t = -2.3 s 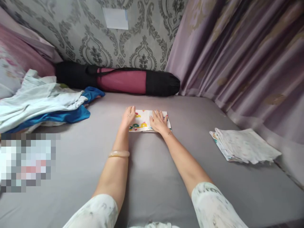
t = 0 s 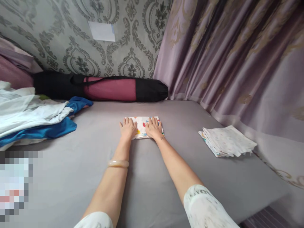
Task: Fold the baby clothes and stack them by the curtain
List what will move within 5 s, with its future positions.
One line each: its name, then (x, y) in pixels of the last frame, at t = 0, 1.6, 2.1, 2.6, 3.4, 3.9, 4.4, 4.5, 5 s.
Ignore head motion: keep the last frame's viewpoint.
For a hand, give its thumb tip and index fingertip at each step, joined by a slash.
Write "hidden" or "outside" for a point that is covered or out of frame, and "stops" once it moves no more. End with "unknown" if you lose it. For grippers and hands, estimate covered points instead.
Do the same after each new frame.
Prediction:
white baby garment with colorful print: (143, 127) (150, 132) (153, 133) (192, 137) (258, 142) (256, 143) (246, 143) stops
left hand: (135, 122)/(133, 120) (128, 125)/(126, 125) (128, 124)/(126, 124) (157, 122)/(153, 122) (224, 135)/(218, 136) (223, 137)/(221, 139) (217, 138)/(214, 140) stops
right hand: (147, 123)/(150, 118) (153, 122)/(155, 122) (159, 124)/(159, 123) (180, 120)/(182, 120) (247, 125)/(245, 126) (247, 131)/(246, 131) (245, 135)/(242, 134) (244, 136)/(242, 134) (238, 137)/(236, 133)

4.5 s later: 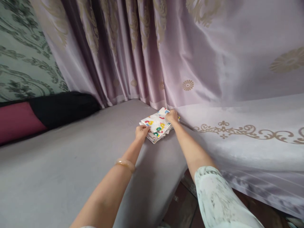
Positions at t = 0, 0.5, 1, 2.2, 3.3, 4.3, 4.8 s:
white baby garment with colorful print: (158, 122) (158, 123) (158, 124) (150, 127) stops
left hand: (150, 126)/(149, 128) (149, 127)/(149, 129) (150, 128)/(149, 130) (46, 176)/(48, 174) outside outside outside
right hand: (169, 114)/(168, 113) (166, 117)/(165, 114) (161, 114)/(163, 115) (144, 124)/(144, 120) (139, 125)/(141, 124) (57, 186)/(60, 171) (60, 184)/(62, 171)

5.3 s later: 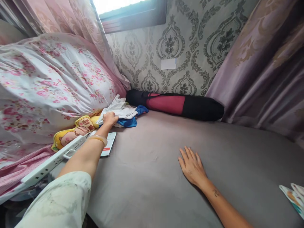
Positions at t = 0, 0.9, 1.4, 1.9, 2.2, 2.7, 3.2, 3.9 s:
white long-sleeved baby shirt: (120, 112) (144, 117) (173, 130) (175, 132) (186, 135) (193, 161) (190, 161) (194, 162)
left hand: (118, 117)/(116, 115) (145, 96)/(145, 93) (181, 113)/(181, 109) (178, 120)/(179, 109) (173, 115)/(174, 110) (183, 138)/(175, 140) unknown

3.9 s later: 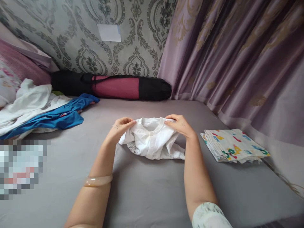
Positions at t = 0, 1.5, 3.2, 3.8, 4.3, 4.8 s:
white long-sleeved baby shirt: (152, 139) (141, 141) (135, 137) (140, 135) (148, 116) (150, 120)
left hand: (138, 122)/(134, 124) (122, 103)/(121, 103) unknown
right hand: (165, 122)/(164, 120) (174, 109)/(172, 113) (144, 114)/(139, 114) (160, 108)/(158, 109) (190, 98)/(185, 88) (188, 97)/(183, 91)

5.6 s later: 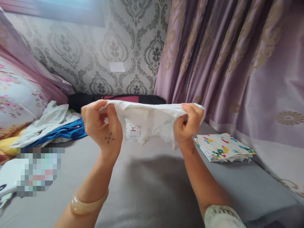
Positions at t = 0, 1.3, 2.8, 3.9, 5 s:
white long-sleeved baby shirt: (148, 123) (141, 145) stops
left hand: (111, 105)/(110, 104) (128, 123)/(129, 124) (155, 129)/(157, 127) (161, 132)/(158, 126) (160, 130)/(157, 125)
right hand: (185, 113)/(180, 103) (150, 124)/(151, 125) (173, 140)/(173, 140) (175, 127)/(174, 125) (176, 132)/(178, 128)

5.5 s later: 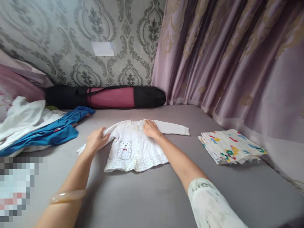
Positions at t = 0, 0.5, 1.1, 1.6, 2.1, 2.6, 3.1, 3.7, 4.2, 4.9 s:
right hand: (145, 125)/(146, 121) (140, 124)/(144, 119) (122, 128)/(124, 122) (119, 130)/(122, 123) (116, 127)/(119, 123) (113, 129)/(119, 122) (114, 128)/(119, 123) (116, 128)/(119, 123) (126, 123)/(127, 115) (170, 156)/(164, 147)

